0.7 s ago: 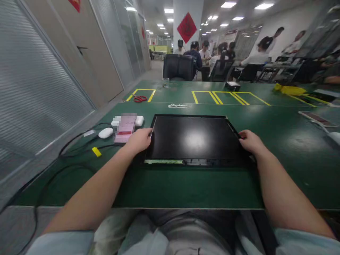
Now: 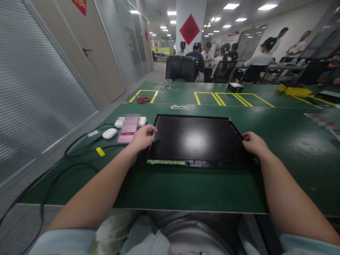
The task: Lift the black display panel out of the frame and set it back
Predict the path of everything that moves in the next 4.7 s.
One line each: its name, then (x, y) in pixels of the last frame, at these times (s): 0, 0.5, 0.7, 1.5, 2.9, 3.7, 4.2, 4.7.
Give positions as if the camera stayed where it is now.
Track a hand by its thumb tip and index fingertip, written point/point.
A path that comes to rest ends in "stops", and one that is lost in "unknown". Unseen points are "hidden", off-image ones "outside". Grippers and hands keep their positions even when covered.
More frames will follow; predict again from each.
black display panel: (197, 137) (196, 135) (197, 134) (196, 134) (196, 133) (196, 134) (195, 129) (202, 120)
left hand: (151, 139)/(157, 132) (154, 134)/(151, 126) (154, 132)/(151, 124) (154, 129)/(150, 123) (159, 131)/(162, 121) (158, 132)/(161, 123) (159, 129)/(162, 114) (149, 123)/(153, 108)
right hand: (242, 143)/(241, 137) (243, 143)/(241, 137) (243, 143)/(241, 137) (243, 143)/(240, 137) (243, 143)/(240, 137) (242, 143)/(240, 137) (240, 134)/(239, 137) (261, 124)/(255, 123)

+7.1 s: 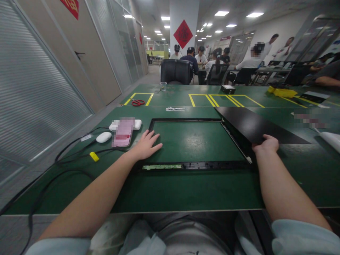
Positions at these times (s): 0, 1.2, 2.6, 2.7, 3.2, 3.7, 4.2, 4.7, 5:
black display panel: (255, 125) (255, 125) (201, 121) (200, 124) (186, 127) (187, 132) (187, 134) (190, 134) (190, 135)
left hand: (162, 145)/(160, 136) (161, 146)/(158, 136) (139, 119)/(148, 122) (141, 122)/(148, 121) (143, 125)/(148, 117) (147, 129)/(150, 122) (148, 131)/(152, 125) (152, 135)/(155, 127) (152, 136)/(156, 129)
right hand: (260, 135)/(266, 132) (259, 136)/(264, 133) (253, 128)/(250, 121) (250, 128)/(247, 122) (237, 132)/(237, 127) (236, 131)/(236, 127) (235, 129)/(235, 129) stops

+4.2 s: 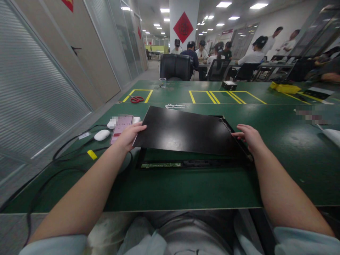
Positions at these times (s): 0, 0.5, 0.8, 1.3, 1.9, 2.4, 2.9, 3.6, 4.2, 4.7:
black display panel: (187, 131) (190, 132) (190, 132) (190, 133) (191, 134) (190, 135) stops
left hand: (147, 128)/(151, 122) (151, 132)/(154, 125) (152, 134)/(155, 126) (153, 135)/(154, 131) (153, 136)/(151, 126) (152, 137)/(151, 127) (153, 137)/(151, 128) (154, 137)/(152, 129) (156, 135)/(150, 129) (155, 140)/(152, 134)
right hand: (236, 127)/(236, 126) (238, 127)/(238, 127) (237, 128)/(236, 127) (236, 129)/(235, 130) (235, 130)/(234, 131) stops

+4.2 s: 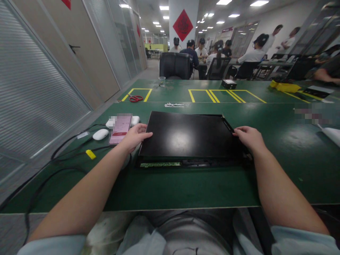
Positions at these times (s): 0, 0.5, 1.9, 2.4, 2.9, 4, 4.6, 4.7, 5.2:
left hand: (155, 134)/(149, 128) (155, 139)/(151, 133) (153, 139)/(151, 135) (155, 142)/(151, 129) (152, 162)/(160, 136) (152, 160)/(159, 135) (153, 129)/(155, 135) (150, 125)/(155, 132) (148, 124)/(150, 123)
right hand: (235, 132)/(234, 133) (236, 129)/(235, 132) (235, 130)/(234, 132) (234, 131)/(234, 133) (234, 131)/(233, 133) (234, 132)/(234, 133) (239, 124)/(235, 129) (240, 123)/(234, 129) (232, 131)/(230, 133)

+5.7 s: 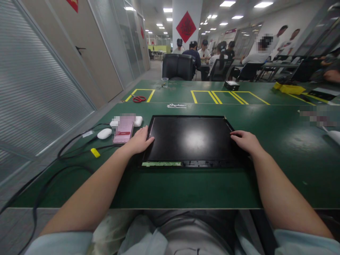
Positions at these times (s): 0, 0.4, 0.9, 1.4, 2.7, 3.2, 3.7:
black display panel: (191, 137) (191, 137) (191, 137) (191, 137) hidden (192, 132) (198, 124)
right hand: (231, 137)/(230, 136) (230, 137)/(228, 136) (231, 137)/(227, 137) (231, 137)/(226, 137) (231, 137)/(227, 135) (230, 133)/(230, 129) (243, 124)/(235, 122)

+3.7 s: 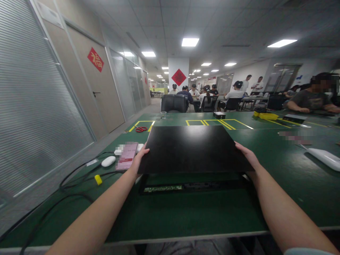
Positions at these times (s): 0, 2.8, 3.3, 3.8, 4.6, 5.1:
black display panel: (193, 147) hidden (223, 141) (198, 148) (189, 154) (188, 155)
left hand: (151, 150)/(153, 140) (159, 164)/(160, 159) (157, 157)/(158, 153) (149, 147)/(156, 147) (152, 153)/(153, 148) (153, 154)/(152, 150)

